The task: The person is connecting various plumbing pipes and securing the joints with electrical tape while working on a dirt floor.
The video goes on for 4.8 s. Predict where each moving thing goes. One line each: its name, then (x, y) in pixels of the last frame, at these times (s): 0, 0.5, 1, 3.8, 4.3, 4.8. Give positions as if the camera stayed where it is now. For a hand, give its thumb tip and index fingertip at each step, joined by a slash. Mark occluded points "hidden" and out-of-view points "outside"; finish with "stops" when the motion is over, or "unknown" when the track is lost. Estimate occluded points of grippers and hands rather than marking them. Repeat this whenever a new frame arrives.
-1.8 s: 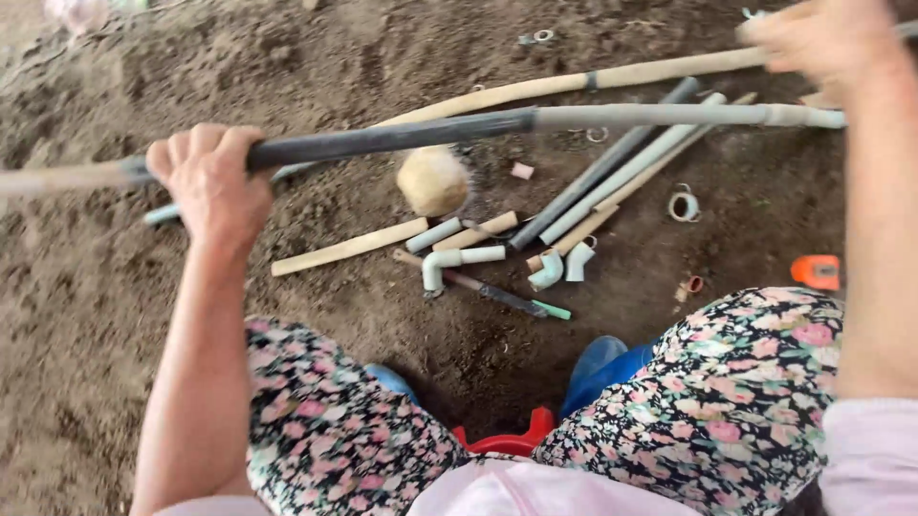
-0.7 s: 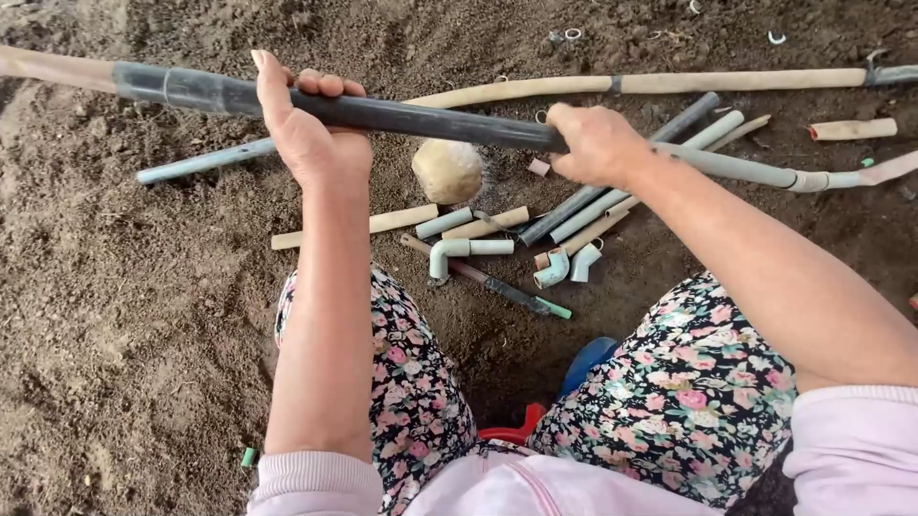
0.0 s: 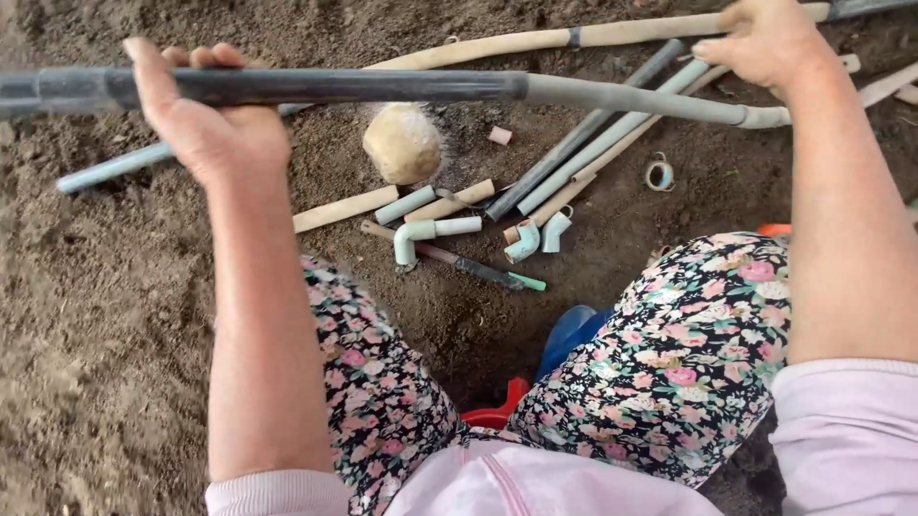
long dark gray pipe with pinkish extension: (337, 86) (333, 127) (356, 114) (397, 110) (611, 137) (570, 121)
light gray hose with couplings: (645, 100) (628, 119) (717, 129) (699, 45) (814, 89) (844, 99)
left hand: (125, 55)/(158, 67) (117, 93)/(161, 91) (137, 59)/(181, 61) (282, 100)/(310, 103) (563, 145)/(556, 139) (590, 118)/(582, 128)
right hand: (695, 50)/(714, 28) (711, 70)/(726, 48) (534, 162)/(517, 102) unknown

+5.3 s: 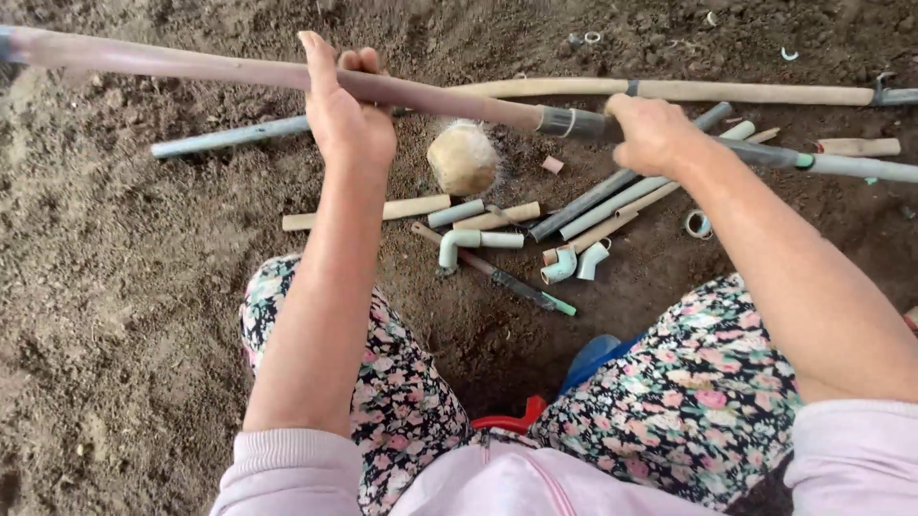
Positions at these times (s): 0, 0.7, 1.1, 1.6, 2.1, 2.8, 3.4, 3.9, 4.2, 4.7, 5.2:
long dark gray pipe with pinkish extension: (588, 125) (589, 118) (583, 114) (531, 103) (545, 99) (530, 114) (457, 125) (363, 116) (364, 100) (357, 80) (398, 60)
light gray hose with couplings: (861, 168) (851, 142) (875, 133) (893, 114) (810, 137) (890, 144) (766, 153) (729, 162) (745, 180) (720, 165) (724, 154)
left hand: (305, 37)/(346, 51) (335, 36)/(356, 60) (259, 33)/(292, 46) (295, 46)/(322, 61) (319, 26)/(345, 44) (282, 39)/(315, 60) (280, 62)/(278, 79) (287, 72)/(283, 81) (255, 55)/(257, 65) (497, 78)/(485, 78) (496, 71)/(481, 57)
right hand: (628, 163)/(608, 140) (602, 153)/(602, 133) (634, 148)/(619, 130) (731, 134)/(720, 94) (834, 143)/(824, 116) (766, 158)/(773, 152) (634, 168)/(645, 140) (546, 162)/(557, 135) (569, 161)/(574, 136) (552, 143)/(563, 117) (561, 134)/(573, 104)

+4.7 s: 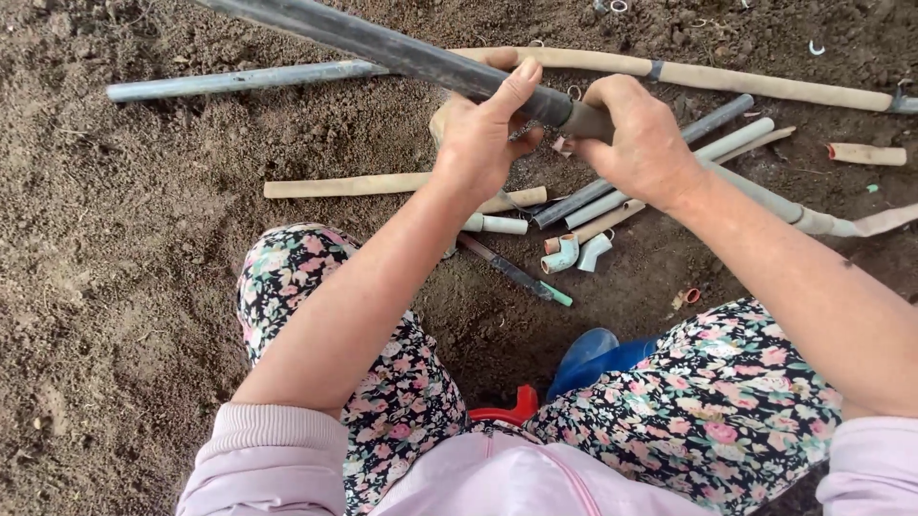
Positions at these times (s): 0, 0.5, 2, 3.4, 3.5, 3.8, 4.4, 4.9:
long dark gray pipe with pinkish extension: (366, 42) (421, 25) (404, 24) (415, 15) (413, 19) (420, 23) (440, 21) (439, 30)
light gray hose with couplings: (753, 193) (761, 183) (775, 193) (767, 174) (761, 173) (782, 183) (836, 211) (752, 168)
left hand: (534, 65)/(515, 59) (536, 57)/(518, 36) (552, 62)/(535, 62) (550, 80)/(523, 36) (548, 82)/(520, 37) (546, 78)/(519, 36) (561, 77)/(532, 32) (558, 79)/(530, 31)
right hand: (574, 141)/(591, 115) (586, 133)/(606, 102) (576, 134)/(592, 93) (581, 123)/(594, 79) (582, 118)/(597, 66) (593, 89)/(592, 69) (612, 75)/(606, 77) (577, 110)/(598, 74)

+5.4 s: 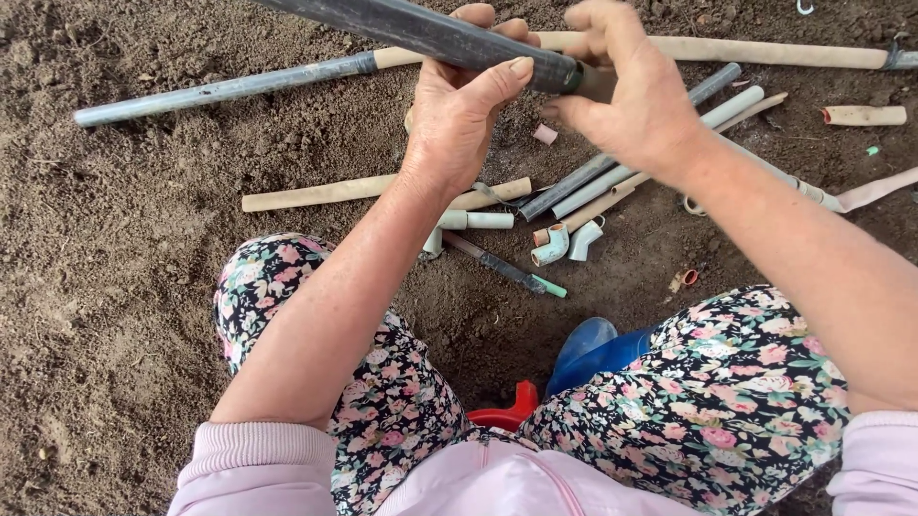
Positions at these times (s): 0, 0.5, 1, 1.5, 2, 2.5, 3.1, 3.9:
long dark gray pipe with pinkish extension: (402, 24) (359, 28) (398, 18) (369, 20) (348, 20) (347, 22) (340, 22) (377, 7)
light gray hose with couplings: (753, 161) (731, 147) (736, 137) (735, 142) (720, 132) (714, 133) (711, 130) (683, 110)
left hand: (523, 68)/(488, 15) (506, 50)/(474, 25) (527, 70)/outside (508, 44)/(485, 25) (510, 40)/(479, 28) (512, 41)/(485, 28) (511, 37)/(486, 26) (500, 31)/(476, 4)
right hand: (546, 112)/(565, 38) (552, 118)/(562, 67) (560, 109)/(557, 38) (554, 115)/(568, 65) (553, 86)/(573, 61) (550, 90)/(571, 62) (545, 81)/(566, 85) (505, 136)/(520, 153)

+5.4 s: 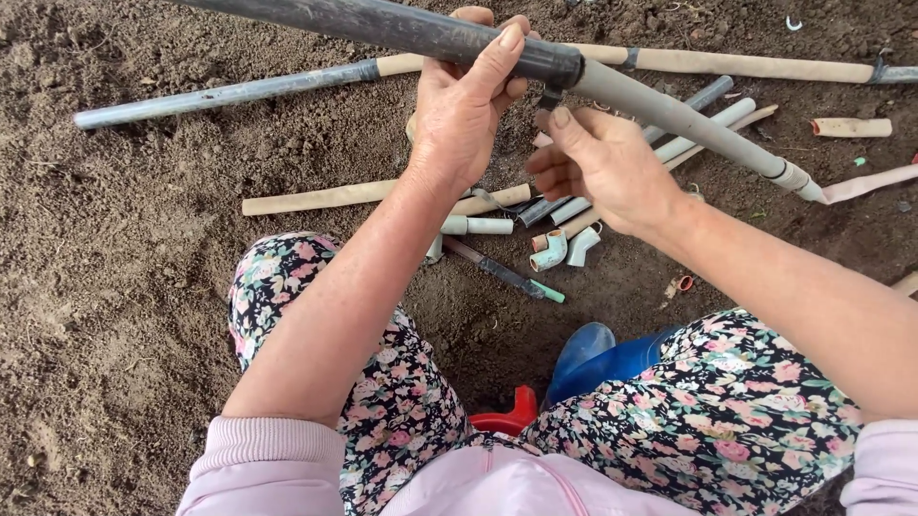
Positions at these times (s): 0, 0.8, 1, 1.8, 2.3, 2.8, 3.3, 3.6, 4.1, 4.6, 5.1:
long dark gray pipe with pinkish extension: (380, 23) (409, 20) (395, 23) (341, 26) (325, 36) (326, 32) (401, 48) (425, 57) (437, 57) (406, 47) (402, 50)
light gray hose with couplings: (688, 123) (693, 140) (699, 136) (674, 135) (649, 127) (664, 132) (667, 149) (666, 146) (669, 137) (662, 138) (639, 128)
strip of black electrical tape: (551, 97) (555, 105) (546, 104) (564, 75) (555, 53) (520, 115) (510, 148) (502, 143) (499, 138) (515, 118) (549, 95)
left hand: (513, 40)/(485, 18) (536, 44)/(510, 31) (523, 41)/(498, 29) (515, 74)/(491, 48) (503, 75)/(478, 51) (473, 43)/(449, 40) (480, 38)/(462, 42) (489, 44)/(465, 48) (477, 42)/(456, 44) (489, 48)/(470, 38) (502, 58)/(482, 46)
right hand: (554, 118)/(533, 134) (529, 114)/(523, 136) (525, 108)/(522, 139) (552, 28)/(541, 73) (560, 15)/(564, 14) (506, 178)/(507, 177) (506, 218)/(516, 233) (501, 205)/(497, 222) (463, 260)/(480, 274) (539, 54)/(518, 70) (517, 86)/(522, 80)

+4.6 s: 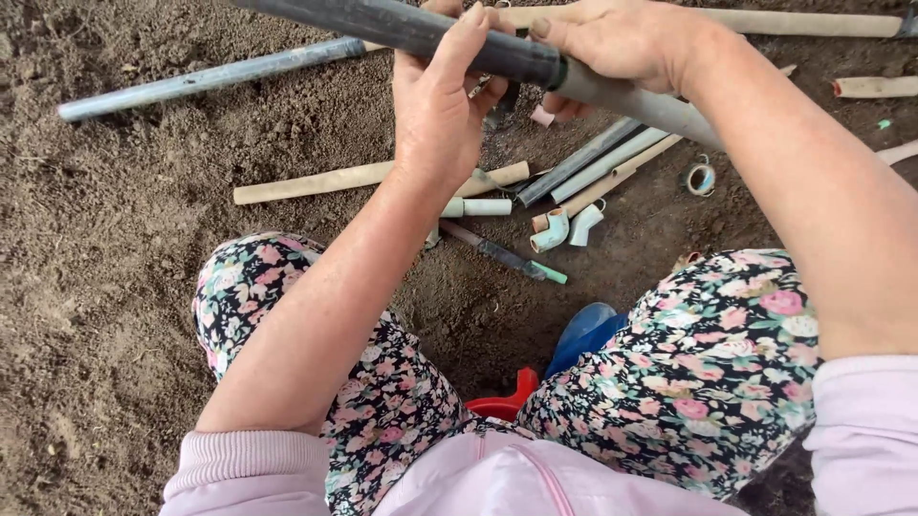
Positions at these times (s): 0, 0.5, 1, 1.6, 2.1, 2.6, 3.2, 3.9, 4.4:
long dark gray pipe with pinkish extension: (387, 24) (382, 27) (346, 25) (390, 32) (414, 34) (421, 40) (430, 39) (400, 20) (377, 16)
light gray hose with couplings: (667, 113) (641, 103) (627, 88) (648, 108) (645, 113) (639, 110) (647, 111) (688, 110) (689, 102)
strip of black electrical tape: (508, 97) (545, 71) (525, 93) (498, 125) (492, 111) (490, 120) (564, 70) (591, 22) hidden
left hand: (477, 21)/(457, 11) (490, 31)/(470, 19) (472, 20)/(455, 19) (451, 12)/(427, 21) (458, 11)/(444, 20) (464, 14)/(453, 23) (503, 20)/(497, 18) (501, 21)/(485, 16) (501, 11)/(484, 10)
right hand: (533, 25)/(512, 44) (511, 61)/(516, 55) unknown

